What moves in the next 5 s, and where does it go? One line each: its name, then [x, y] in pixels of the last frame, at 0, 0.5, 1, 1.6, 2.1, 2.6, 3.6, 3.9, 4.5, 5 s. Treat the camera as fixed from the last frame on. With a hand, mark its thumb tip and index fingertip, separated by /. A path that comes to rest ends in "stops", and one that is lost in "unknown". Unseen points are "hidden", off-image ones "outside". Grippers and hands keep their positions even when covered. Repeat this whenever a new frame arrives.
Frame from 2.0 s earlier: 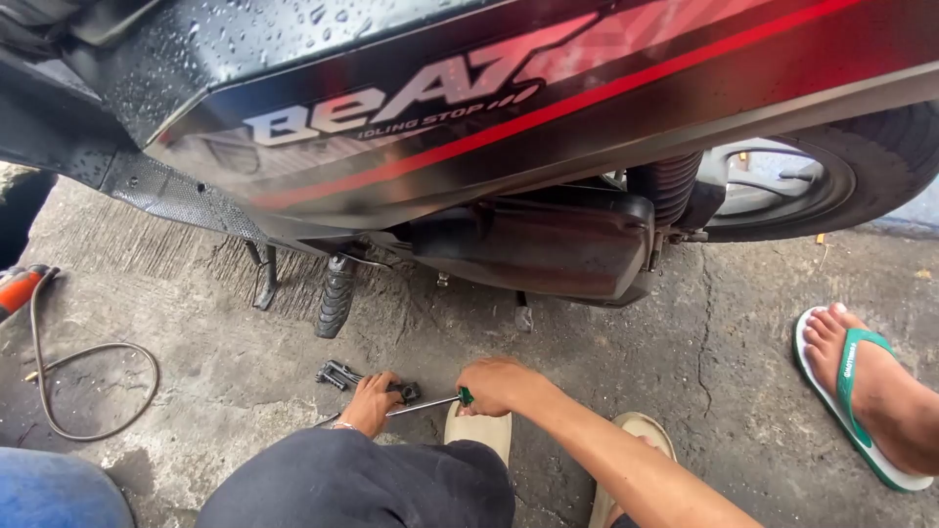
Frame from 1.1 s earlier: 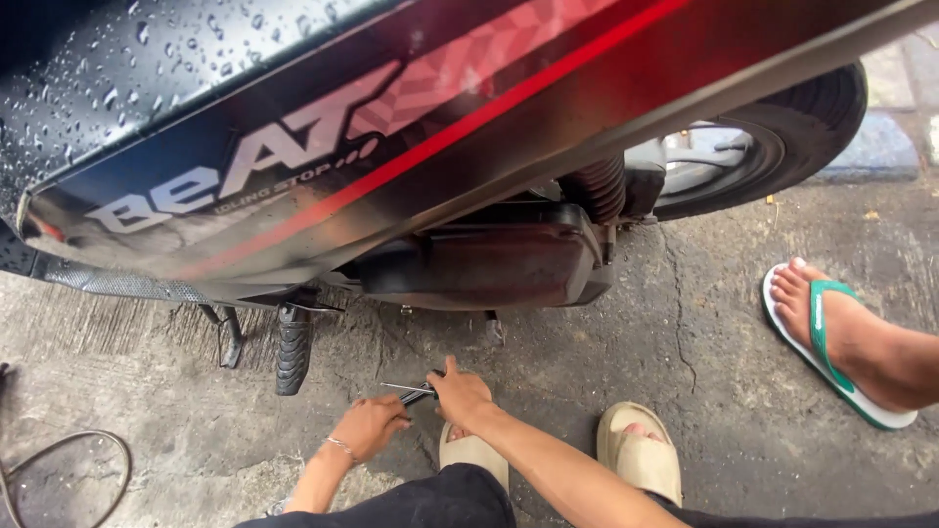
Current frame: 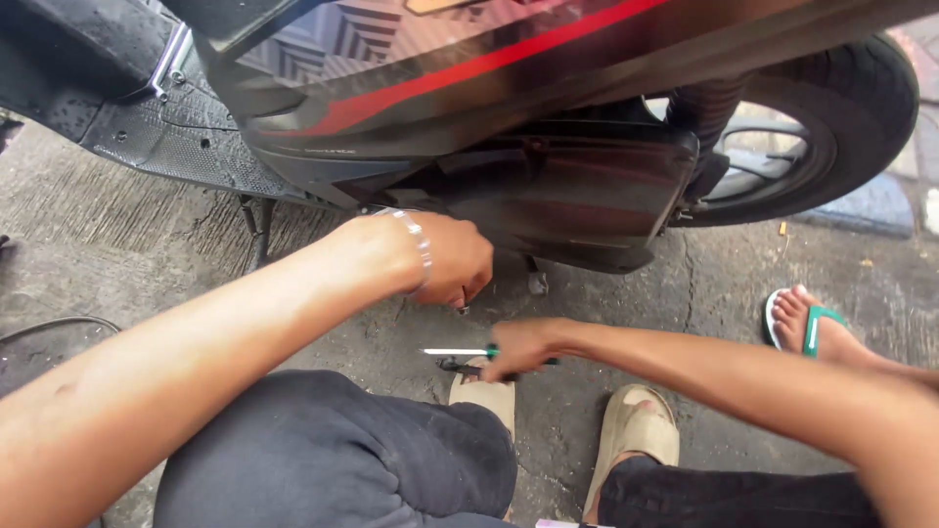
black metal kick-start lever: [484, 371] [608, 370] [623, 369] [633, 377] [590, 292] [568, 270] [572, 280] [588, 324] [580, 331] [603, 386]
green-handled screwdriver: [489, 352] [641, 357] [670, 356] [670, 348] [670, 293] [635, 344] [635, 341] [628, 359] [634, 352] [645, 392]
left hand: [456, 307]/[457, 305] [522, 248]/[525, 281] [539, 313]/[558, 320] [639, 416]/[609, 382] [656, 279]/[637, 343] [619, 225]/[645, 272] [609, 234]/[633, 282] [629, 287]/[609, 342] [568, 298]/[557, 362] [537, 319]/[531, 337]
right hand: [488, 381]/[515, 377] [627, 390]/[639, 400] [663, 397]/[687, 409] [669, 405]/[665, 411] [650, 339]/[630, 315] [616, 381]/[593, 362] [591, 378]/[595, 324] [599, 398]/[604, 375] [617, 394]/[617, 373] [626, 422]/[632, 417]

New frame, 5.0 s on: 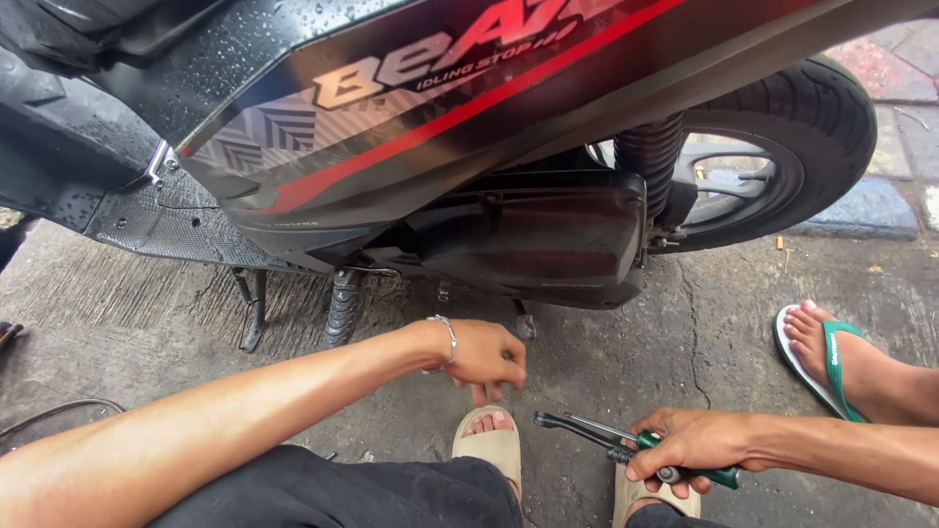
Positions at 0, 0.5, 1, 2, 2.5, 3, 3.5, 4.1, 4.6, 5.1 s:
black metal kick-start lever: [599, 437] [568, 402] [573, 423] [584, 436] [596, 437] [604, 441] [638, 427] [635, 409] [649, 431] [590, 407]
green-handled screwdriver: [643, 440] [634, 419] [637, 432] [647, 440] [655, 444] [659, 447] [684, 430] [680, 413] [696, 437] [644, 405]
left hand: [517, 372]/[514, 391] [471, 408]/[467, 387] [517, 408]/[461, 383] [481, 304]/[476, 321] [438, 234]/[463, 246] [438, 285]/[482, 303] [490, 315]/[488, 306] [505, 292]/[506, 280] [500, 309]/[504, 294] [521, 377]/[534, 390]
right hand: [626, 476]/[633, 470] [620, 437]/[595, 442] [634, 458]/[601, 464] [631, 474]/[635, 480] [642, 478]/[642, 477] [640, 480]/[630, 468] [664, 457]/[665, 427] [662, 431]/[665, 410] [783, 362]/[770, 338] [630, 430]/[626, 431]

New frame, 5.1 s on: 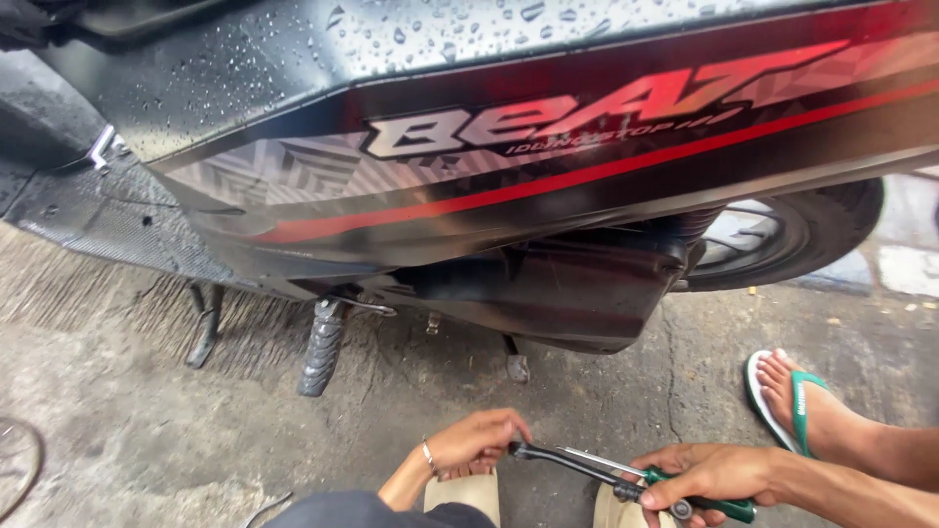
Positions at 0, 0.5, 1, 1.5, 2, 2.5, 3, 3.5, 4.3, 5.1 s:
black metal kick-start lever: [590, 469] [584, 432] [565, 424] [529, 395] [526, 409] [500, 395] [513, 381] [492, 362] [496, 353] [491, 351]
green-handled screwdriver: [650, 475] [645, 439] [643, 438] [635, 411] [654, 427] [661, 474] [592, 423] [557, 406] [573, 382] [568, 366]
left hand: [514, 428]/[527, 443] [512, 440]/[514, 457] [497, 399]/[500, 408] [455, 385]/[454, 404] [449, 397]/[465, 409] [421, 388]/[449, 389] [432, 362]/[450, 390] [429, 349]/[438, 358] [436, 346]/[440, 338] [431, 343]/[440, 354]
right hand: [637, 505]/[629, 501] [640, 469]/[625, 467] [646, 465]/[596, 443] [602, 424]/[613, 412] [615, 444]/[646, 439] [616, 485]/[652, 488] [579, 429]/[558, 380] [557, 408]/[550, 380] [580, 389]/[563, 353] [552, 382]/[553, 368]

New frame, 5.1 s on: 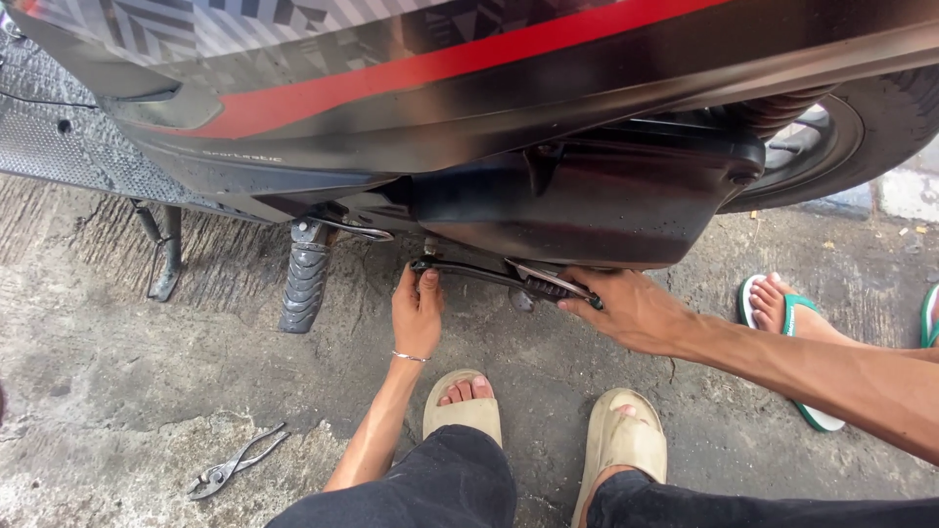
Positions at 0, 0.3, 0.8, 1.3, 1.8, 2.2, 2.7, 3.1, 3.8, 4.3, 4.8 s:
green-handled screwdriver: [587, 293] [591, 291] [588, 302] [586, 302] [589, 301] [587, 302] [580, 314] [578, 308] [583, 310] [584, 302] [586, 302]
left hand: [429, 271]/[439, 283] [429, 270]/[435, 278] [432, 271]/[427, 283] [431, 273]/[427, 285] [431, 269]/[428, 282] [430, 272]/[426, 283] [425, 269]/[426, 283] [425, 270]/[415, 275] [425, 265]/[417, 273] stops

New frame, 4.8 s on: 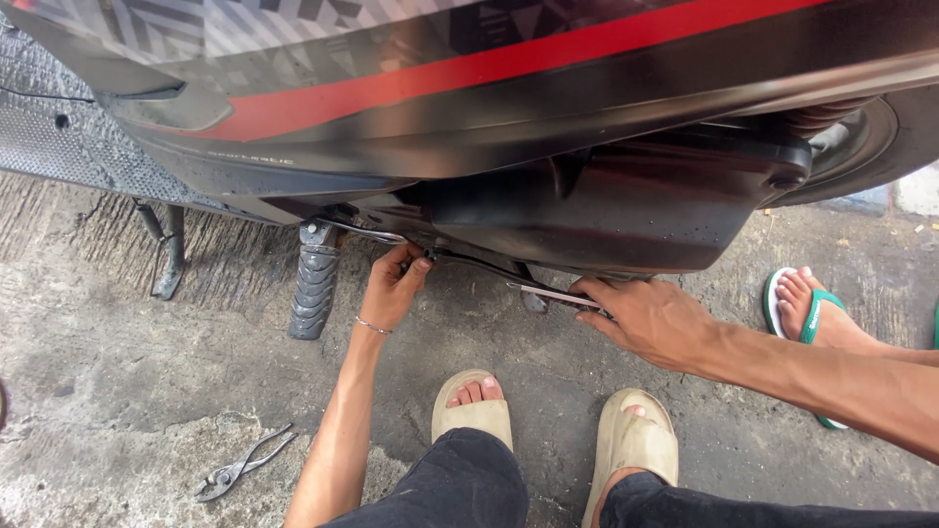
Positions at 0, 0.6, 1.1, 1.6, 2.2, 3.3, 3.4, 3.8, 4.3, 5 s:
green-handled screwdriver: [602, 305] [595, 305] [594, 308] [591, 306] [594, 299] [620, 356] [604, 396] [485, 385] [446, 374] [446, 375]
left hand: [428, 259]/[429, 269] [425, 257]/[427, 268] [424, 255]/[428, 262] [427, 258]/[429, 270] [424, 253]/[422, 266] [433, 265]/[436, 272] [436, 267]/[441, 279] [382, 252]/[402, 263] [328, 308]/[340, 318] [389, 293]/[408, 296]
right hand: [592, 318]/[581, 289] [587, 317]/[582, 293] [586, 322]/[583, 308] [591, 320]/[590, 298] [627, 315]/[592, 300] [655, 352]/[618, 325] [641, 398]/[584, 388] [470, 393]/[488, 382] [443, 363]/[462, 367] [435, 362]/[451, 367]

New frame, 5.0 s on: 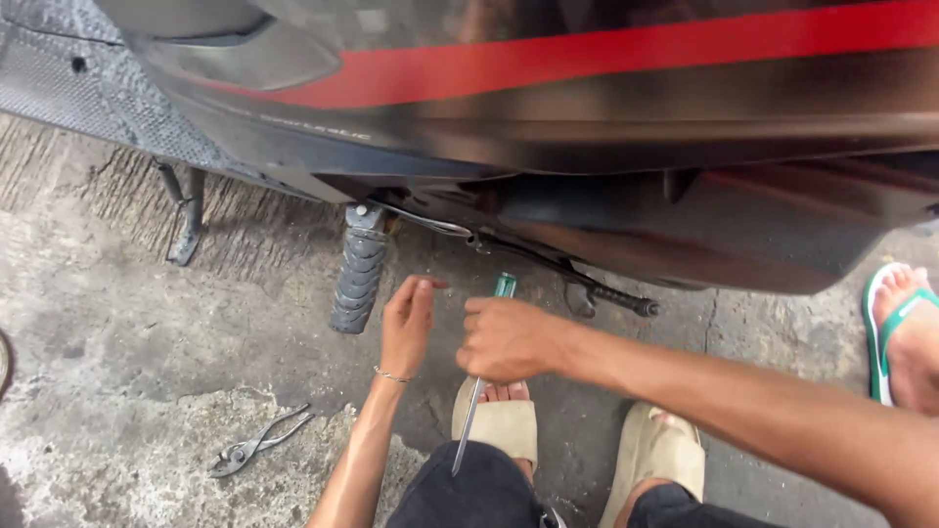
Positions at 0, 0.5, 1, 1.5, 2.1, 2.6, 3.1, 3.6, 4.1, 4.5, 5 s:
green-handled screwdriver: [481, 374] [458, 383] [419, 367] [424, 402] [491, 401] [496, 416] [531, 408] [714, 366] [648, 323] [644, 321] [652, 321]
left hand: [425, 282]/[443, 285] [410, 254]/[431, 253] [379, 310]/[394, 298] [389, 288]/[412, 300] [473, 246]/[470, 254] [468, 247]/[469, 254] [482, 255]/[467, 265] [484, 260]/[480, 266] [484, 256]/[479, 266] [485, 253]/[477, 261] [474, 251]/[473, 255]
right hand: [469, 359]/[487, 366] [442, 379]/[467, 369] [420, 368]/[435, 359] [430, 396]/[439, 387] [485, 386]/[501, 391] [486, 403]/[505, 412] [528, 413]/[511, 386] [714, 373]/[698, 326] [646, 327]/[631, 285] [659, 331]/[645, 305] [637, 330]/[640, 284]

